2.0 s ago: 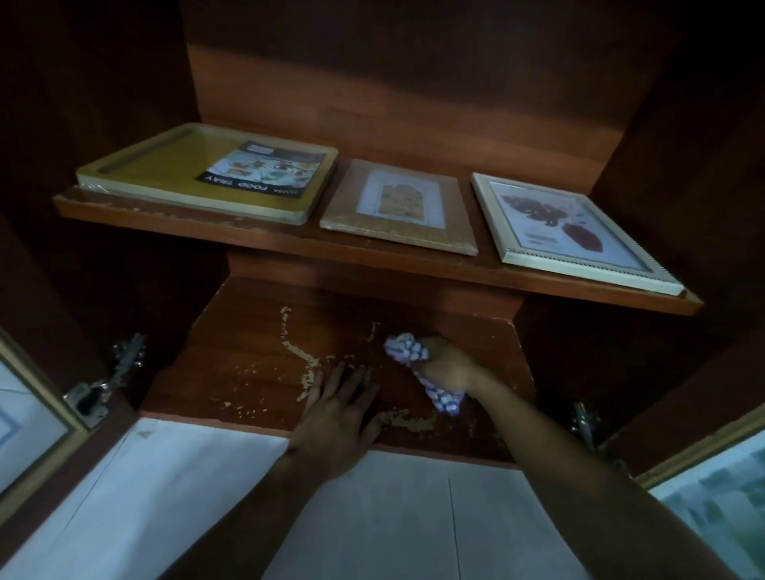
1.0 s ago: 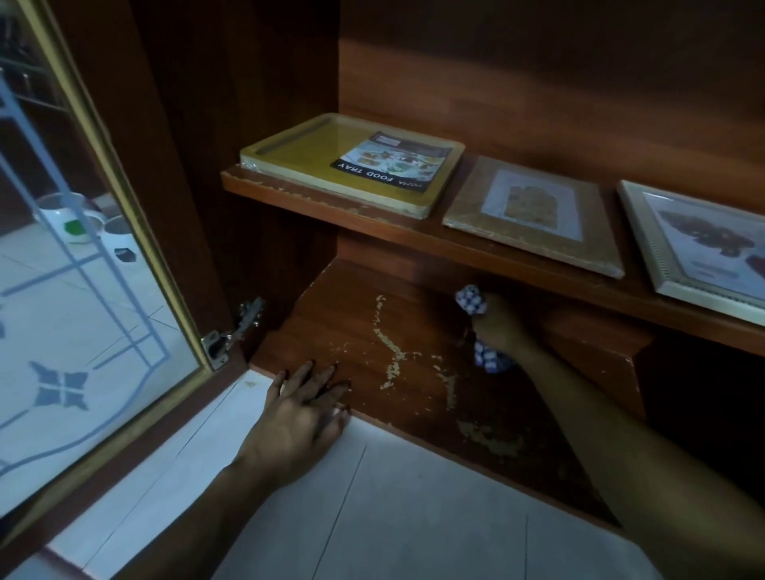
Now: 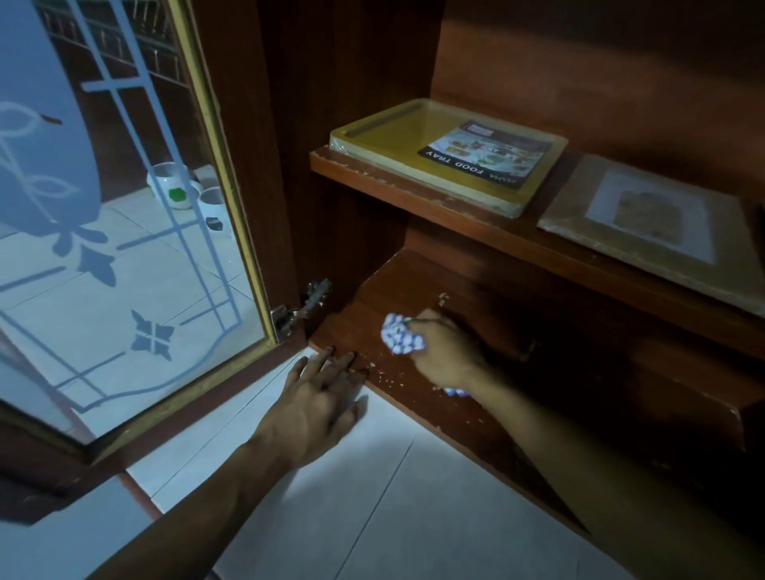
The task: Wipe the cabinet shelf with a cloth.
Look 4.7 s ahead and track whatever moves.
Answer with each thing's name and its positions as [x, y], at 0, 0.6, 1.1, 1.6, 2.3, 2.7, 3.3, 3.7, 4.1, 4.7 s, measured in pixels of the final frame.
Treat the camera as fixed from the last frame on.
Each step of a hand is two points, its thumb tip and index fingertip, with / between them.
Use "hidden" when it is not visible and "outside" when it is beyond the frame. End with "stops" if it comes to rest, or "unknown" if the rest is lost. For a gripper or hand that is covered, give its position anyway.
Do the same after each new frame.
blue and white checked cloth: [406, 340] [403, 299] [396, 294] [403, 278] [454, 305] [451, 398] [508, 381] [599, 415] [607, 413] [721, 460]
left hand: [360, 400]/[357, 376] [378, 389]/[372, 366] [363, 396]/[361, 374] [364, 393]/[364, 371] [356, 389]/[354, 381] [371, 367]/[370, 355] [436, 391]/[440, 356] [454, 389]/[459, 357] [488, 410]/[491, 374] [558, 453]/[556, 396]
right hand: [419, 345]/[404, 338] [416, 304]/[407, 298] [391, 280]/[386, 279] [406, 276]/[396, 269] [469, 309]/[456, 295] [446, 391]/[437, 397] [531, 407]/[505, 377] [612, 409]/[579, 386] [626, 434]/[604, 399] [748, 508]/[746, 471]

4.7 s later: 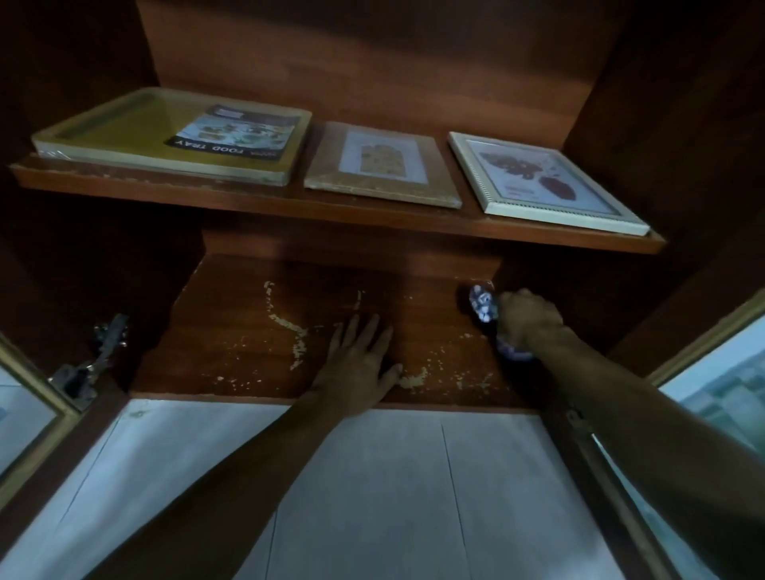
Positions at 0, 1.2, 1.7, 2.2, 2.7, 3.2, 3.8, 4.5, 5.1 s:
blue and white checked cloth: [488, 313] [362, 385] [329, 363] [298, 343] [315, 381] [381, 365] [486, 451] [498, 481] [493, 492]
left hand: [403, 363]/[388, 323] [314, 375]/[310, 344] [311, 397]/[305, 354] [261, 395]/[254, 350] [261, 394]/[249, 337] [291, 376]/[288, 319] [330, 424]/[322, 356] [324, 450]/[318, 381] [325, 443]/[320, 374]
right hand: [507, 334]/[501, 313] [383, 385]/[370, 390] unknown

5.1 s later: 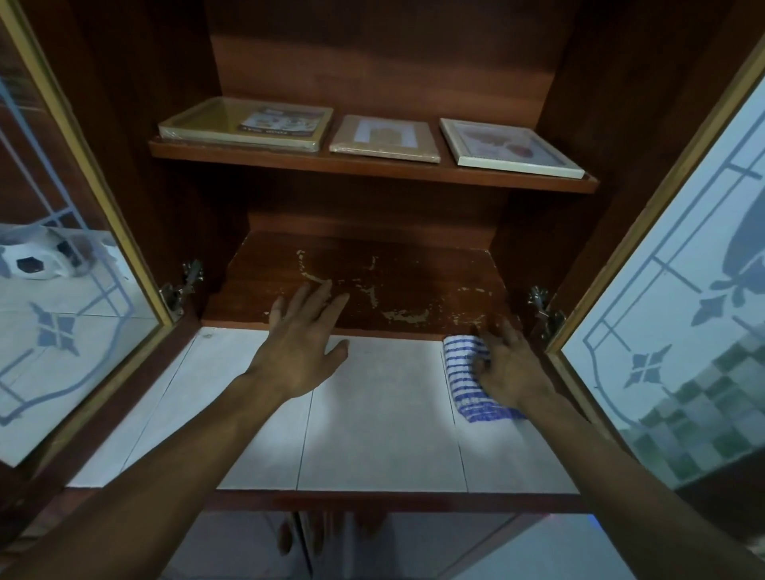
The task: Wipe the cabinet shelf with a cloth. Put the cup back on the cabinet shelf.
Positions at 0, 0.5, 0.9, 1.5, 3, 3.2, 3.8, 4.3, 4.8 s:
left hand: [347, 340]/[342, 292] [369, 315]/[364, 258] [356, 300]/[354, 240] [302, 329]/[303, 261] unknown
right hand: [470, 354]/[477, 325] [423, 307]/[437, 250] [410, 306]/[424, 243] [376, 339]/[393, 259] outside unknown

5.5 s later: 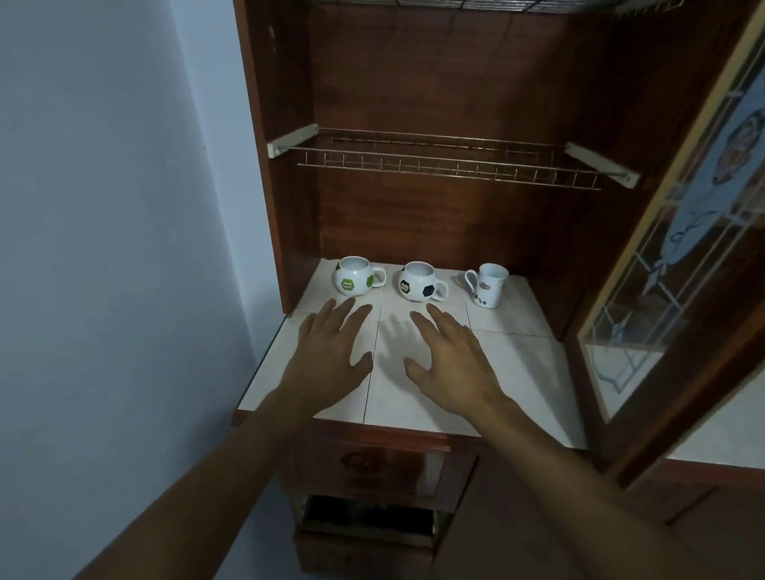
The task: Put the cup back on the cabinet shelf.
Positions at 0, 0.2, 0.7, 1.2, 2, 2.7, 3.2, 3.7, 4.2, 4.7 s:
round white mug with green patches: [354, 276] [354, 276] [354, 276] [354, 276] [363, 275] [361, 273] [363, 273] [366, 263] [359, 263] [353, 274]
left hand: [370, 354]/[365, 305] [369, 334]/[365, 290] [373, 312]/[369, 280] [371, 284]/[371, 258] [372, 281]/[366, 262] [375, 281]/[361, 260] [376, 280]/[362, 258] [379, 270]/[365, 250] [373, 269]/[356, 249] [367, 283]/[352, 257]
right hand: [405, 356]/[414, 307] [396, 336]/[408, 293] [396, 305]/[407, 272] [402, 281]/[413, 259] [396, 280]/[422, 258] [397, 280]/[424, 258] [398, 282]/[424, 261] [404, 278]/[430, 256] [401, 278]/[429, 252] [400, 293]/[431, 261]

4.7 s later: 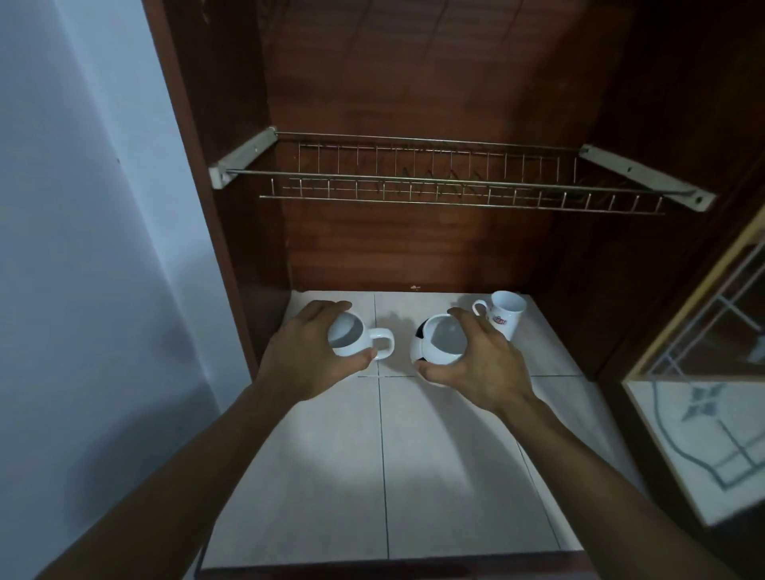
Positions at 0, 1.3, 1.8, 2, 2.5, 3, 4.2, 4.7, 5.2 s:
round white mug with green patches: [349, 337] outside outside outside outside outside outside outside outside
round white mug with black patches: [440, 342] [538, 552] outside outside outside outside outside outside outside
left hand: [374, 354]/[345, 311] outside/[356, 468] outside/[486, 544] outside outside outside outside outside outside
right hand: [418, 361]/[450, 310] outside/[541, 470] outside/[752, 575] outside outside outside outside outside outside

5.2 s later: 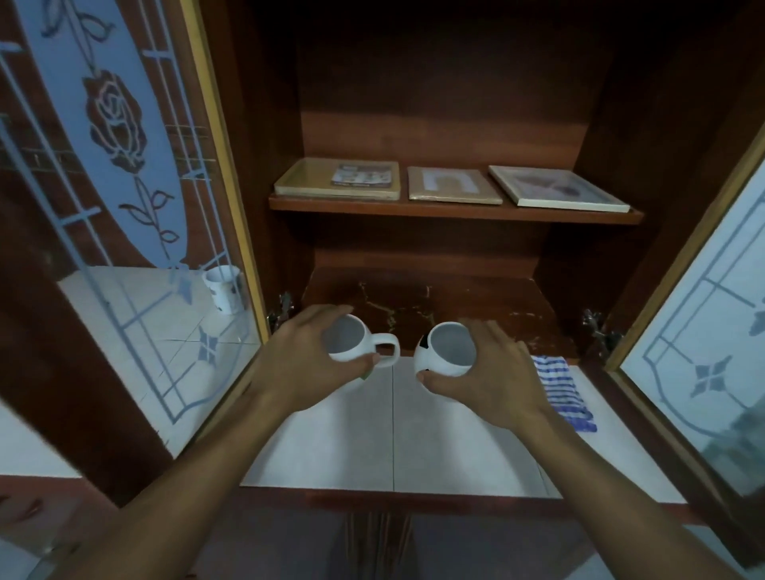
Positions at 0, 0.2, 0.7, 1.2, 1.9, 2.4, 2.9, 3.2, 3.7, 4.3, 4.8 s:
round white mug with green patches: [348, 342] [352, 327] [359, 305] [355, 291] [352, 291] [354, 291] [354, 287] [355, 282] [346, 281] stops
round white mug with black patches: [447, 353] [442, 335] [439, 315] [422, 298] [412, 292] [412, 291] stops
left hand: [376, 356]/[349, 304] [378, 335]/[351, 289] [381, 306]/[362, 268] [377, 282]/[357, 257] [371, 278]/[350, 257] [372, 280]/[351, 257] [374, 282]/[350, 251] [369, 278]/[353, 252] [382, 286]/[378, 255] [387, 328]/[383, 282] [378, 375]/[381, 325]
right hand: [421, 371]/[453, 329] [416, 350]/[447, 310] [414, 319]/[443, 297] [403, 297]/[427, 279] [395, 289]/[419, 269] [393, 289]/[419, 270] [392, 285]/[421, 263] [398, 272]/[420, 249] [403, 281]/[423, 252] [414, 328]/[428, 276] [412, 376]/[431, 316]

